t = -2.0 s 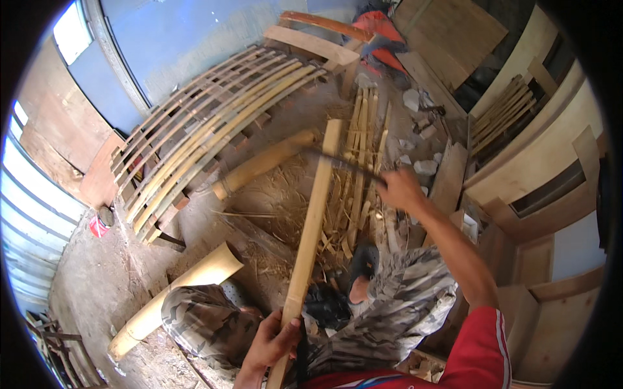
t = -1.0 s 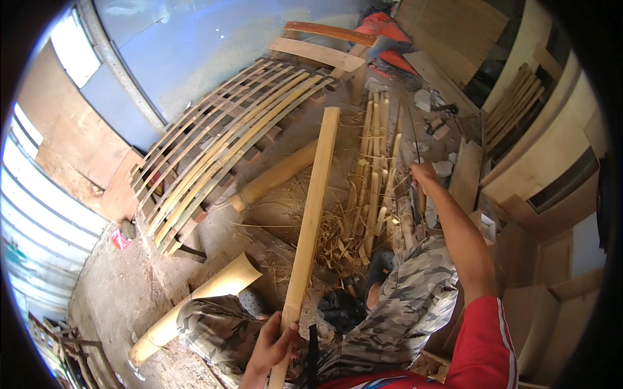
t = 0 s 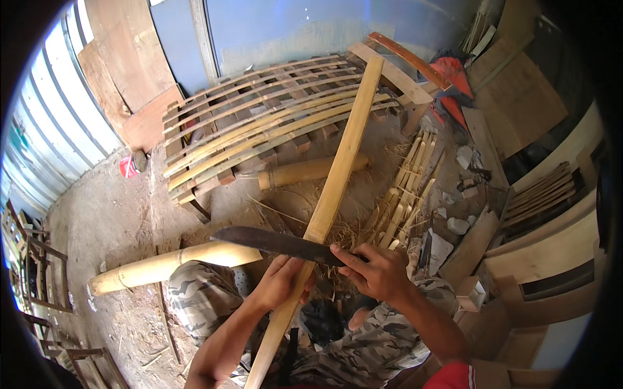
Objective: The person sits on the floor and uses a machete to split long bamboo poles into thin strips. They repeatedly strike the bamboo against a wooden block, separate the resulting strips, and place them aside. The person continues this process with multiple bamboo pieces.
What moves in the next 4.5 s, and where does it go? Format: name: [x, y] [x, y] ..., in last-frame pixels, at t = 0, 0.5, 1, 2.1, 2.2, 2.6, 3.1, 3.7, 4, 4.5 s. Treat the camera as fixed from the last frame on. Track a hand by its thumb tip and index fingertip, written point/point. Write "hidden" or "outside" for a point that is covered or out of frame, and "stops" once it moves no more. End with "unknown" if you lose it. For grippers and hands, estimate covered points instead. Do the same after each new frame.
machete: [287, 245] [300, 224] [300, 231] [371, 167] [371, 166] [304, 209] [287, 247] [309, 203] [296, 216] [326, 199]
smooth flat bamboo strip: [322, 220] [323, 224] [317, 236] [330, 241] [330, 240] [324, 227] [319, 231] [322, 230] [319, 232] [329, 236]
left hand: [302, 252]/[317, 254] [304, 255]/[317, 260] [301, 255]/[316, 259] [309, 264]/[327, 273] [315, 269]/[328, 277] [305, 259]/[317, 264] [308, 268]/[315, 265] [311, 272]/[310, 245] [310, 275]/[309, 246] [314, 285]/[315, 258]
right hand: [342, 271]/[336, 244] [351, 253]/[347, 229] [357, 238]/[352, 216] [353, 216]/[356, 203] [355, 215]/[357, 203] [346, 242]/[353, 219] [333, 265]/[341, 238] [345, 237]/[354, 216] [347, 231]/[356, 214] [368, 223]/[374, 210]

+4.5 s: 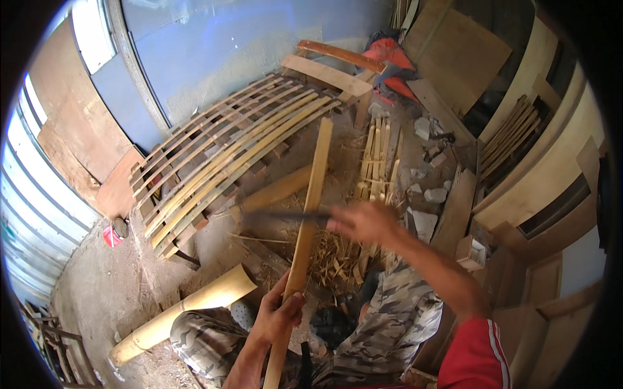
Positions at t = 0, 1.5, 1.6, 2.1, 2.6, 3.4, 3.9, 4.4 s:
machete: [290, 215] [310, 221] [317, 208] [303, 234] [316, 209] [400, 170] [374, 183] [388, 205]
smooth flat bamboo strip: [303, 248] [313, 248] [316, 250] [308, 251] [317, 253] [313, 250] [222, 245] [236, 248]
left hand: [303, 296]/[298, 272] [307, 298]/[303, 278] [307, 297]/[303, 276] [304, 296]/[301, 276] [307, 304]/[304, 283] [285, 311]/[285, 303] [222, 256]/[211, 236] [232, 262]/[225, 251]
right hand: [335, 225]/[340, 211] [351, 226]/[352, 212] [353, 220]/[353, 207] [341, 226]/[345, 217] [355, 213]/[356, 201] [404, 183]/[409, 202] [387, 194]/[398, 203] [389, 207]/[400, 212]

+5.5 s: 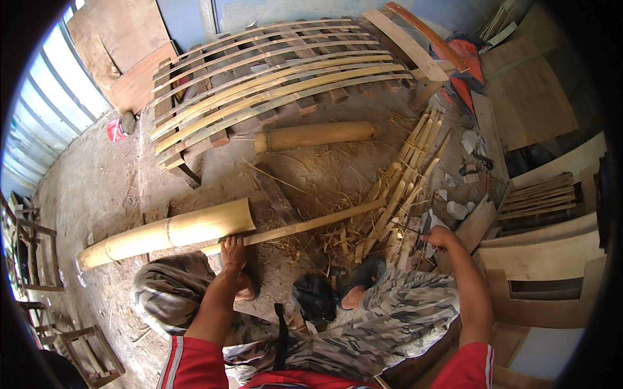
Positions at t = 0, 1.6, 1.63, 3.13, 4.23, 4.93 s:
machete: [411, 230] [398, 235] [398, 236] [405, 230] [426, 221] [422, 223]
smooth flat bamboo strip: [287, 230] [251, 108] [252, 108] [258, 51] stops
left hand: [243, 250]/[241, 235] [236, 114]/[231, 100] [237, 108]/[232, 95] [255, 179]/[244, 155] [368, 243]/[373, 225] [339, 237]/[342, 231]
right hand: [421, 238]/[432, 245] [404, 240]/[412, 247] [403, 240]/[411, 247] [410, 234]/[422, 244] [430, 235]/[434, 234] [433, 241]/[434, 239]

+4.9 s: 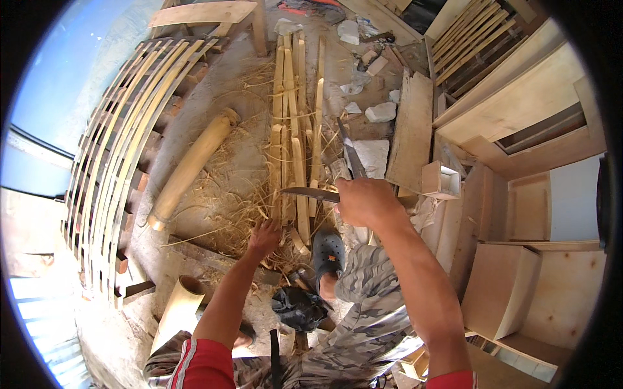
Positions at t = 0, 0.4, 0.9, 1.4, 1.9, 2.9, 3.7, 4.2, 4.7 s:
machete: [319, 194] [313, 198] [319, 199] [323, 201] [315, 201] [287, 180] [240, 178] [231, 165] [239, 156]
rough thick bamboo strip: [301, 190] [301, 190] [303, 182] [308, 177] [299, 180] [181, 287] [152, 370] [108, 312] [132, 271]
left hand: [279, 239]/[280, 230] [275, 227]/[270, 221] [310, 229]/[293, 222] [311, 221]/[298, 223] [298, 212]/[303, 217] [183, 282]/[173, 276] [122, 318]/[152, 321] [93, 322]/[92, 292] [142, 213]/[107, 208]
right hand: [348, 205]/[350, 199] [337, 209]/[342, 200] [337, 214]/[345, 199] [340, 215]/[346, 202] [340, 212]/[342, 202] [316, 194]/[320, 193] [267, 197]/[277, 199] [250, 193]/[262, 188] [256, 180]/[271, 190]

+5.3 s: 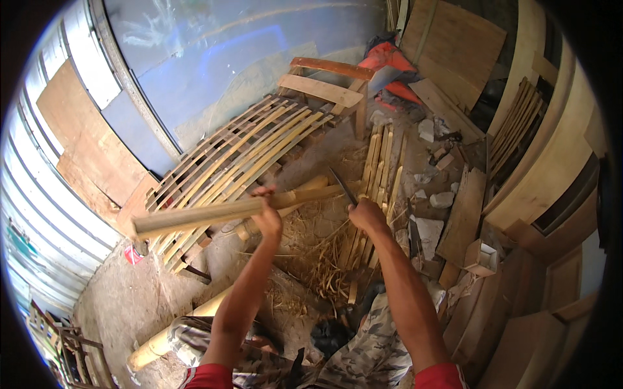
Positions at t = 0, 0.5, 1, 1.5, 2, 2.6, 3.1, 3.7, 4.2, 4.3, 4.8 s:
machete: [345, 189] [332, 201] [322, 247] [318, 308] [327, 311] [331, 325] [350, 285] [322, 278] [300, 304] [289, 309] [264, 305]
rough thick bamboo strip: [277, 201] [170, 224] [166, 248] [175, 267] [178, 294] [140, 314] [140, 311] [156, 301] [155, 296] [154, 295] [155, 301]
left hand: [264, 195]/[264, 190] [146, 203]/[147, 196] [153, 249]/[149, 228] [181, 257]/[184, 258] [180, 279]/[194, 289] [140, 300]/[154, 306] [144, 296]/[158, 303] [161, 287]/[176, 298] [161, 294]/[174, 288] [162, 297]/[171, 281] [169, 288]/[178, 295]
right hand: [352, 207]/[358, 217] [343, 217]/[350, 225] [338, 262]/[351, 261] [326, 318]/[335, 321] [338, 320]/[340, 328] [337, 331]/[348, 330] [352, 297]/[364, 302] [325, 296]/[334, 304] [301, 322]/[313, 324] [290, 324]/[302, 325] [274, 327]/[285, 328]

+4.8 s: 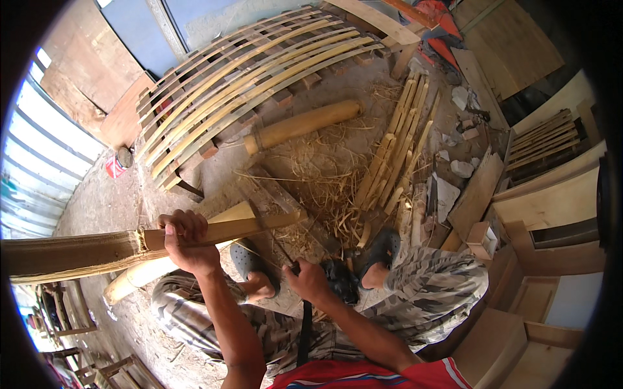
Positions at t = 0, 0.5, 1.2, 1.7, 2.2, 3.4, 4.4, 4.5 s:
machete: [274, 238] [237, 228] [280, 249] [249, 230] [280, 230] [281, 228] [252, 233] [277, 235]
left hand: [166, 224]/[178, 231] [171, 220]/[182, 233] [183, 227]/[191, 237] [179, 224]/[187, 235] [173, 219]/[184, 231] [167, 212]/[177, 228] [172, 220]/[184, 232] [182, 217]/[192, 229]
right hand: [285, 268]/[295, 269] [270, 271]/[279, 270] [283, 269]/[291, 269] [276, 271]/[286, 269] [290, 264]/[298, 265] [295, 263]/[303, 264] [281, 266]/[290, 266] [291, 262]/[298, 264]

